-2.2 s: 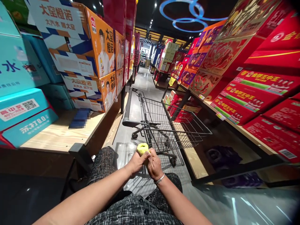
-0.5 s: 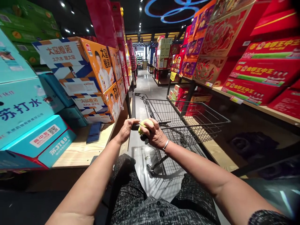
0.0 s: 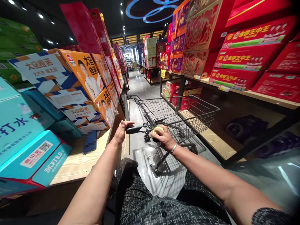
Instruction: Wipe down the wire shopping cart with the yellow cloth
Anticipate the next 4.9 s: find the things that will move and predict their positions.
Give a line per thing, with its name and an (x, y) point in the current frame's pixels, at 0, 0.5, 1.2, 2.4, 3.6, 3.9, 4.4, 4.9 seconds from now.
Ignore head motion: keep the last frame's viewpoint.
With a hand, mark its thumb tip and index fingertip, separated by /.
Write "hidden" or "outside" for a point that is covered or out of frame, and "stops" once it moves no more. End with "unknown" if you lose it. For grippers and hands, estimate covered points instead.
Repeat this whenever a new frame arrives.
yellow cloth: (158, 131) (149, 132) (155, 127) (188, 117) (146, 125) (171, 125) (163, 116) (194, 112)
wire shopping cart: (172, 121) (173, 121) (172, 121) (171, 120) (172, 117) (168, 118) (169, 119) (167, 116)
left hand: (122, 120)/(134, 123) (126, 117)/(136, 125) (146, 121)/(143, 125) (141, 117)/(136, 124) (140, 118)/(135, 123) (138, 117)/(132, 123) (151, 125)/(149, 122) (153, 127)/(148, 123)
right hand: (154, 136)/(149, 135) (146, 139)/(142, 140) (153, 131)/(151, 127) (184, 119)/(186, 116) (145, 132)/(141, 131) (170, 130)/(165, 129) (160, 118)/(160, 114) (190, 114)/(192, 110)

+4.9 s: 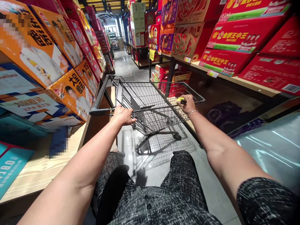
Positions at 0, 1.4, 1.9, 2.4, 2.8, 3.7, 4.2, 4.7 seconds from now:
yellow cloth: (181, 101) (157, 118) (154, 109) (188, 105) (161, 113) (176, 113) (171, 116) (185, 106)
wire shopping cart: (152, 106) (157, 103) (156, 103) (153, 104) (151, 105) (148, 106) stops
left hand: (136, 120)/(130, 115) (145, 115)/(147, 110) (142, 113)/(146, 110) (141, 113)/(145, 110) (141, 114)/(144, 111) (141, 116)/(142, 113) (142, 116)/(142, 114) (143, 116)/(143, 112)
right hand: (177, 103)/(178, 98) (156, 122)/(153, 120) (153, 114)/(150, 109) (184, 110)/(183, 104) (160, 117)/(157, 113) (171, 116)/(177, 112) (167, 118)/(169, 114) (181, 108)/(181, 104)

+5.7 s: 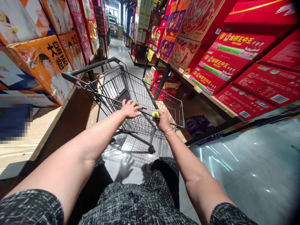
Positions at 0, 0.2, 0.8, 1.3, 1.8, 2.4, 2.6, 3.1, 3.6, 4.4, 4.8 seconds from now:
yellow cloth: (156, 115) (144, 114) (173, 130) (138, 124) (135, 123) (145, 130) (148, 132) (155, 135) (169, 129) (174, 135) (182, 132)
left hand: (140, 112)/(139, 108) (138, 112)/(139, 112) (138, 113)/(136, 114) stops
right hand: (155, 119)/(154, 112) (145, 118)/(140, 114) (172, 134)/(169, 129) (137, 133)/(133, 132) (134, 132)/(129, 131) unknown

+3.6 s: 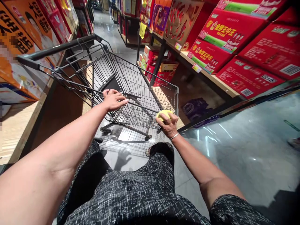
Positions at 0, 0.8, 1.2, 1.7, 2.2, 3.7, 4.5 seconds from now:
yellow cloth: (164, 116) (170, 121) (178, 118) (178, 122) (165, 126) (152, 117) (151, 108)
wire shopping cart: (125, 92) (126, 92) (126, 93) (125, 94) (125, 92) (123, 89) (117, 91)
left hand: (128, 101)/(126, 103) (129, 101)/(128, 102) (128, 102)/(127, 102) (128, 102)/(126, 102) (128, 104)/(127, 102) (116, 91)/(115, 88) (108, 104)/(111, 109)
right hand: (160, 122)/(154, 121) (166, 126)/(163, 124) (171, 121)/(171, 118) (170, 125)/(173, 119) (162, 133)/(161, 126) (152, 123)/(150, 114) (152, 113)/(146, 108)

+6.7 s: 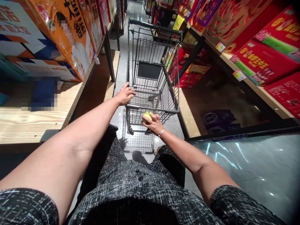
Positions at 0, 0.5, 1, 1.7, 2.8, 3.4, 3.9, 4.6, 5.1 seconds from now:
yellow cloth: (148, 117) (145, 120) (157, 112) (156, 121) (163, 105) (150, 125) (156, 105) (156, 95) (159, 99)
wire shopping cart: (150, 82) (149, 81) (150, 81) (150, 80) (149, 79) (147, 78) (143, 79) (142, 82) (153, 84)
left hand: (133, 96)/(135, 96) (141, 101)/(139, 103) (136, 99)/(133, 102) (141, 107)/(140, 104) (152, 100)/(152, 103) (151, 105)/(150, 107) (142, 108)/(141, 112) (138, 111)/(134, 115) (137, 108)/(136, 109)
right hand: (146, 125)/(142, 125) (143, 127)/(138, 128) (155, 118)/(150, 116) (156, 126)/(151, 127) (161, 110)/(162, 103) (151, 130)/(147, 125) (156, 110)/(155, 104) (161, 96)/(157, 98) (159, 105)/(156, 97)

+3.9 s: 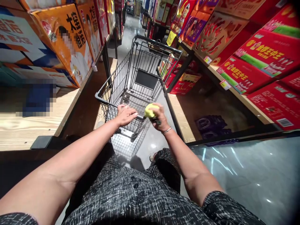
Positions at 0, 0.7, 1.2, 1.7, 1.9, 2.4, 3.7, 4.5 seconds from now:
yellow cloth: (151, 111) (151, 102) (154, 105) (137, 122) (134, 130) (148, 115) (148, 105) (132, 107)
wire shopping cart: (139, 86) (138, 89) (148, 92) (154, 94) (155, 93) stops
left hand: (138, 113)/(137, 117) (133, 117)/(130, 121) (133, 113)/(132, 114) (132, 110)/(133, 113) (133, 110)/(133, 113) (132, 109)/(136, 103) (134, 115)/(134, 116) (128, 117)/(130, 115)
right hand: (151, 116)/(150, 110) (156, 103)/(152, 104) (154, 111)/(151, 103) (135, 128)/(131, 125) (136, 136)/(132, 134) (144, 121)/(143, 117) (155, 110)/(148, 106) (140, 114)/(134, 108)

